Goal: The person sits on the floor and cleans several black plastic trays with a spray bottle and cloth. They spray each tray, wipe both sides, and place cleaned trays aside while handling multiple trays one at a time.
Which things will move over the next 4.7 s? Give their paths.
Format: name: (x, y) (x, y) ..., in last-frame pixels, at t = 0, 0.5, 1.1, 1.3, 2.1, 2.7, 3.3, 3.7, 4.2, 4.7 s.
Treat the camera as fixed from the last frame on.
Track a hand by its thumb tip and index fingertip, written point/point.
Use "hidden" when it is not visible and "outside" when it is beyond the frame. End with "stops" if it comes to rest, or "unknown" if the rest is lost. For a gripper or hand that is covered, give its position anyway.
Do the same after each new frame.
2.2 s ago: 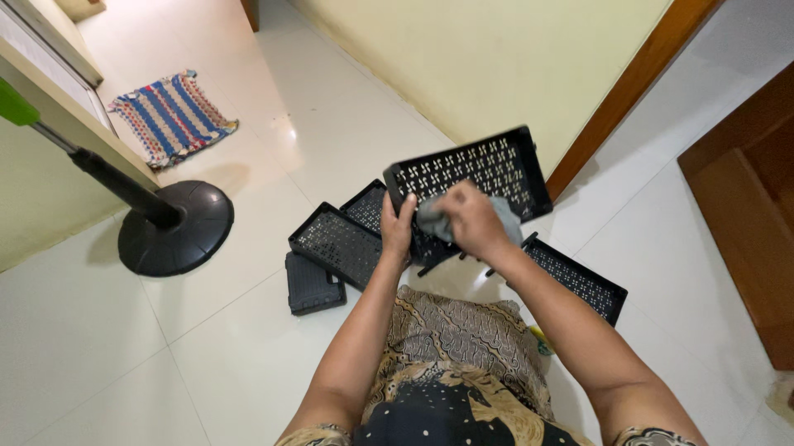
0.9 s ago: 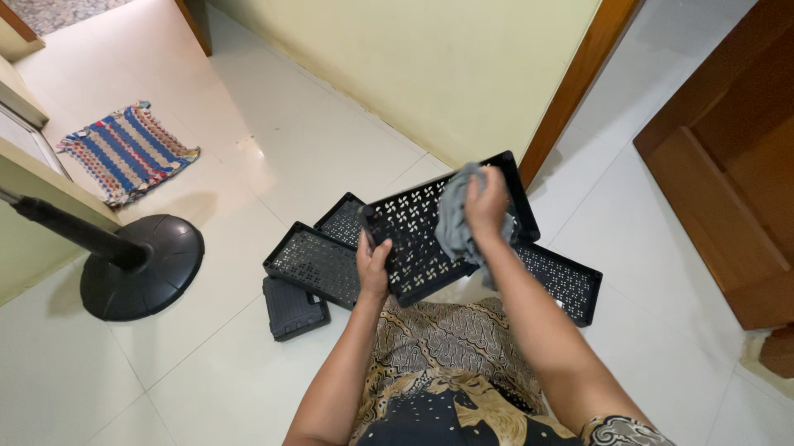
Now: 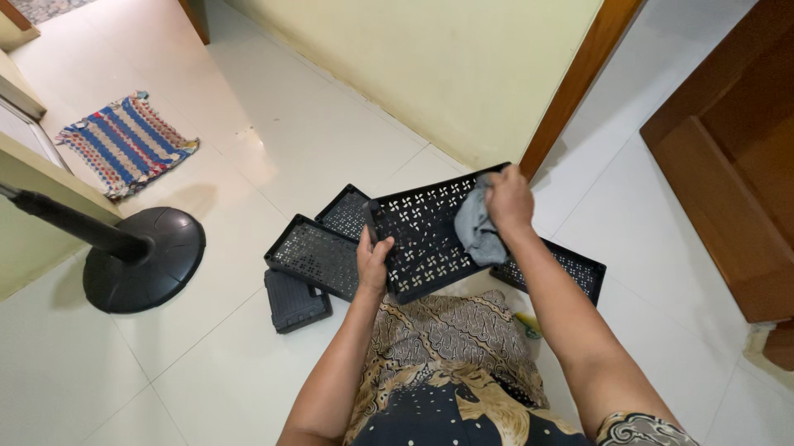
black perforated plastic tray: (440, 232) (455, 224) (456, 233) (435, 214) (434, 192) (412, 201) (416, 157) (409, 161) (405, 160) (403, 167)
gray cleaning cloth: (479, 225) (484, 228) (465, 244) (452, 239) (483, 214) (517, 215) (444, 277) (443, 274) (458, 251) (488, 237)
left hand: (392, 239)/(388, 223) (401, 232)/(394, 218) (389, 225)/(392, 216) (373, 218)/(374, 210) (389, 214)/(377, 198) (359, 206)/(355, 195) (424, 227)/(417, 217) (412, 229)/(411, 222) stops
right hand: (484, 190)/(481, 183) (430, 215)/(428, 195) (400, 249)/(389, 235) (408, 277)/(386, 269) (438, 249)/(417, 250) (479, 235)/(469, 224) (425, 255)/(421, 240) (433, 253)/(422, 248) (428, 267)/(420, 256) (455, 225)/(458, 224)

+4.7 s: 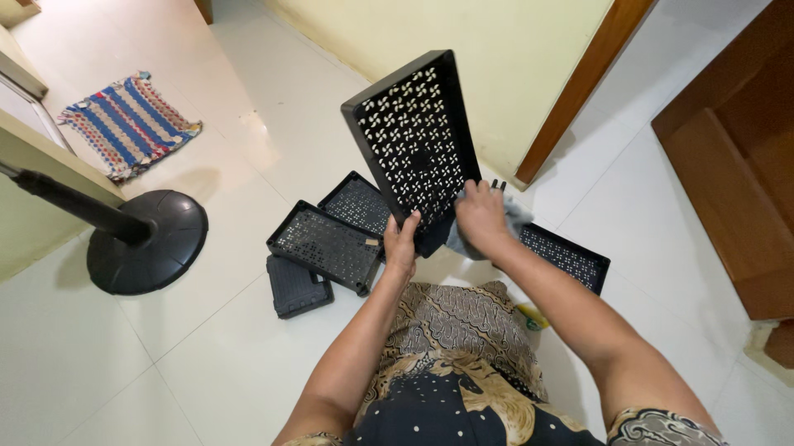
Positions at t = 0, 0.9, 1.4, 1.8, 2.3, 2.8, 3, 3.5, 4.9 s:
black perforated plastic tray: (413, 151) (400, 162) (408, 160) (439, 160) (391, 156) (437, 185) (434, 191) (440, 192) (441, 197)
gray cleaning cloth: (496, 225) (522, 186) (481, 244) (450, 217) (477, 201) (458, 199) (476, 174) (479, 211) (467, 177)
left hand: (417, 213)/(415, 208) (400, 220)/(388, 203) (391, 217)/(388, 203) (412, 214)/(406, 202) (383, 206)/(357, 185) (422, 226)/(415, 211) (423, 226)/(435, 221) (418, 229)/(434, 228) (399, 256)/(410, 217)
right hand: (464, 212)/(467, 211) (488, 197)/(470, 180) (454, 226)/(457, 221) (445, 168)/(435, 136) (516, 186)/(501, 162) (446, 212)/(439, 207) (469, 187)/(459, 178) (494, 203)/(485, 194) (479, 186)/(456, 177)

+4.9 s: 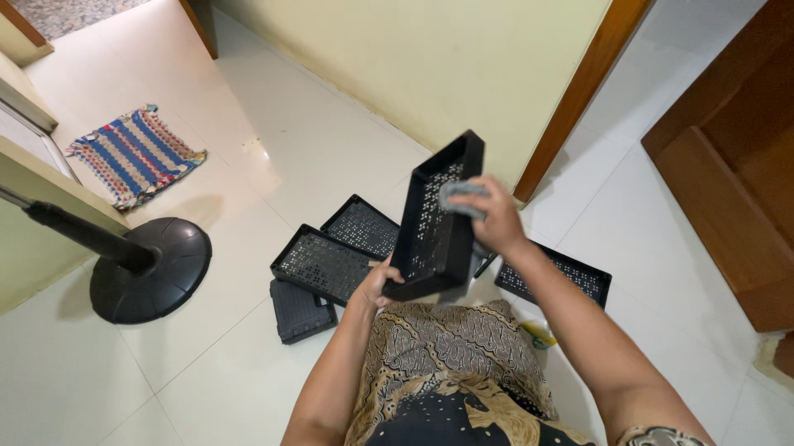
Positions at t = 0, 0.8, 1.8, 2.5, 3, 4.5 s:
black perforated plastic tray: (438, 221) (438, 222) (421, 212) (454, 222) (450, 197) (449, 228)
gray cleaning cloth: (462, 201) (459, 184) (496, 193) (500, 226) (440, 251) (464, 234)
left hand: (398, 279)/(408, 241) (396, 285)/(416, 262) (449, 265)/(434, 242) (447, 264)/(432, 250) (442, 242)/(436, 227) (439, 262)/(429, 248)
right hand: (473, 209)/(450, 202) (473, 202)/(442, 187) (430, 220)/(429, 207) (489, 171)/(482, 160) (432, 236)/(426, 222) (467, 222)/(457, 211)

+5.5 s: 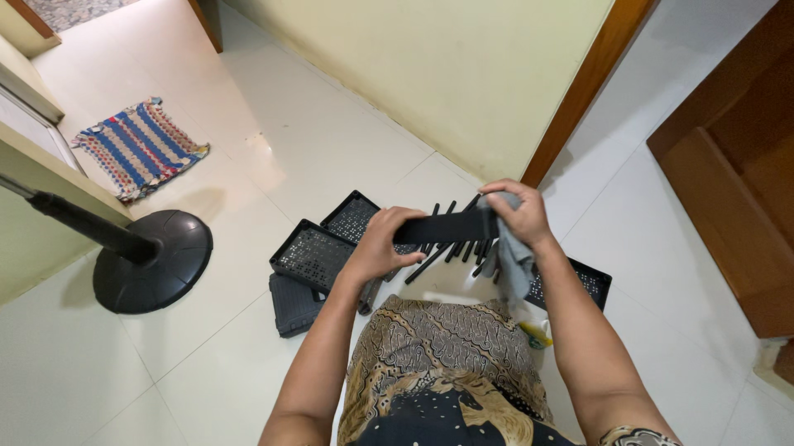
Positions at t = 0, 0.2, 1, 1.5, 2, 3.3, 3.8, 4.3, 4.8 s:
black perforated plastic tray: (444, 228) (485, 222) (459, 218) (464, 211) (449, 225) (444, 239) (462, 219) (454, 221) (454, 225)
gray cleaning cloth: (511, 248) (482, 248) (520, 188) (444, 247) (466, 222) (502, 235) (511, 216) (492, 238) (490, 238)
left hand: (424, 257)/(420, 215) (450, 261)/(438, 230) (428, 265)/(403, 260) (427, 267)/(404, 258) (423, 268)/(400, 262) (445, 287)/(422, 285) (427, 267)/(413, 253) (402, 231)/(401, 229) (404, 233)/(407, 227)
right hand: (490, 196)/(484, 190) (454, 208)/(454, 197) (516, 174)/(512, 162) (436, 236)/(431, 226) (460, 211)/(455, 202) (511, 195)/(516, 185) (530, 191)/(540, 181) (414, 242)/(406, 230) (455, 217)/(454, 198)

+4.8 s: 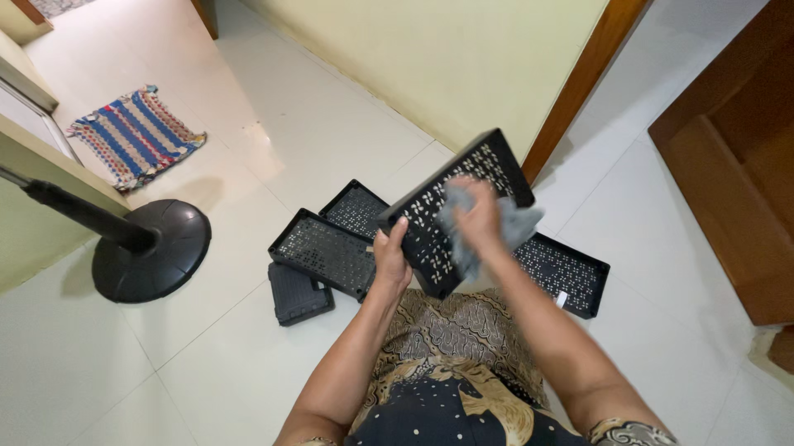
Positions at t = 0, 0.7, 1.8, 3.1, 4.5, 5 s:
black perforated plastic tray: (454, 213) (447, 204) (425, 211) (472, 223) (444, 217) (452, 214)
gray cleaning cloth: (490, 225) (512, 209) (520, 239) (429, 246) (495, 239) (479, 242)
left hand: (404, 221)/(407, 215) (372, 222)/(392, 214) (323, 222)/(349, 206) (415, 242)/(406, 219) (390, 253)/(378, 222) (391, 250)/(385, 224)
right hand: (455, 205)/(454, 186) (525, 179)/(527, 156) (511, 165)/(510, 165) (418, 244)/(420, 214) (481, 256)/(468, 243) (423, 250)/(413, 229)

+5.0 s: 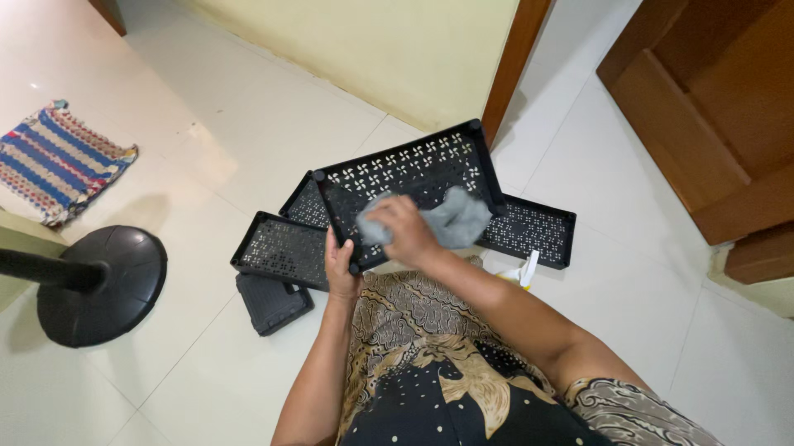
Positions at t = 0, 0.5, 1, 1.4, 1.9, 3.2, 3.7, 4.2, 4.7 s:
black perforated plastic tray: (409, 195) (405, 200) (420, 199) (395, 189) (381, 182) (405, 167) (557, 166) (581, 219) (539, 227)
gray cleaning cloth: (440, 219) (447, 191) (424, 227) (482, 194) (403, 225) (462, 221) (572, 244) (557, 270) (540, 271)
left hand: (352, 243)/(341, 216) (360, 246)/(348, 219) (356, 236)/(348, 211) (344, 236)/(325, 208) (340, 236)/(315, 213) (403, 238)/(392, 229) (513, 213)/(488, 188) (503, 204)/(476, 196) (432, 228)/(426, 225)
right hand: (386, 237)/(371, 217) (449, 168)/(444, 139) (371, 254)/(359, 234) (453, 215)/(443, 199) (421, 233)/(396, 214) (462, 201)/(473, 177) (600, 191)/(579, 207) (584, 242)/(568, 245) (555, 246)/(546, 258)

